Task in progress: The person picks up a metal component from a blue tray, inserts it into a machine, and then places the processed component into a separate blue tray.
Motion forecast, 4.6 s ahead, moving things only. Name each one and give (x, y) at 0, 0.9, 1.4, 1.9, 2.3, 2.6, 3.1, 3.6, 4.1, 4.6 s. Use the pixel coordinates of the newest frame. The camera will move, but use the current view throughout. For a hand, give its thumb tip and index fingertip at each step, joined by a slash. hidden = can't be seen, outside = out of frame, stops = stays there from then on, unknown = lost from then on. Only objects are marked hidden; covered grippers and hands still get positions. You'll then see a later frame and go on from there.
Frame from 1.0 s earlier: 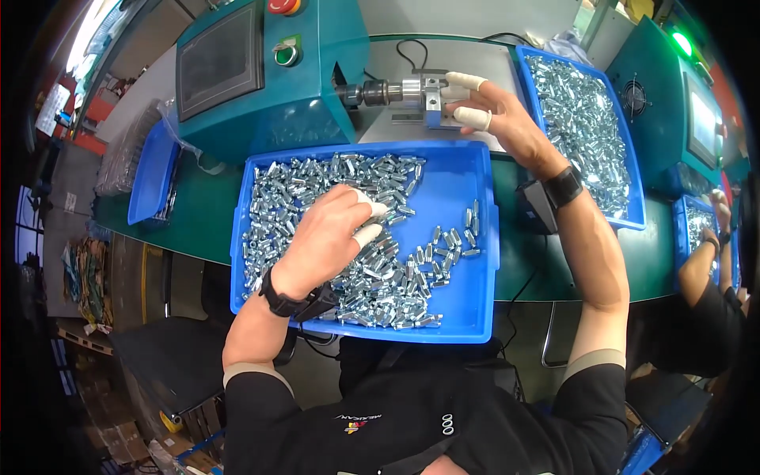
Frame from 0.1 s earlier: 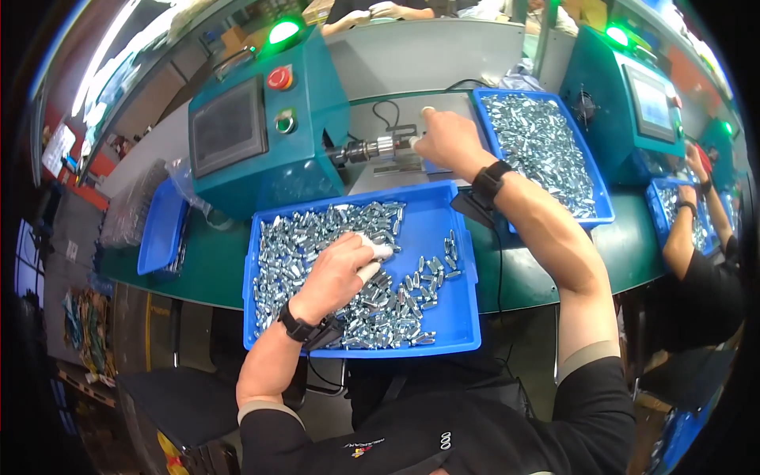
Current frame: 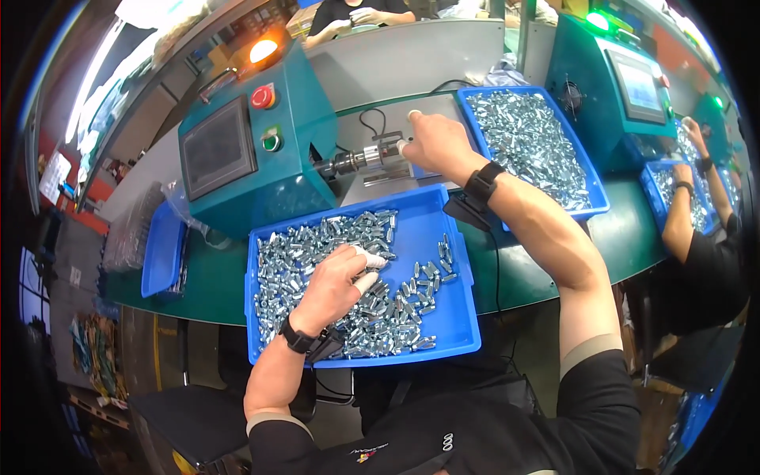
sliding metal fixture block: (398, 153) (431, 160) (431, 160) (431, 160) (431, 160) (432, 161) (419, 157) (399, 161) (398, 160) (403, 163)
small silver metal component: (387, 264) (412, 144) (408, 145) (408, 144) hidden hidden hidden hidden hidden hidden
left hand: (376, 277)/(380, 267) (403, 158)/(405, 148) (399, 151)/(402, 142) (398, 151)/(404, 143) (395, 151)/(406, 147) (390, 162)/(403, 151) (369, 252)/(374, 236) (365, 265)/(368, 251) (362, 264)/(367, 251) (365, 268)/(369, 257)
right hand: (410, 144)/(416, 120) (484, 173)/(487, 151) (484, 176)/(487, 155) (484, 175)/(488, 157) (487, 172)/(489, 153) (472, 174)/(471, 154) (426, 166)/(423, 134) (408, 161)/(400, 137) (410, 163)/(402, 139) (407, 156)/(407, 132)

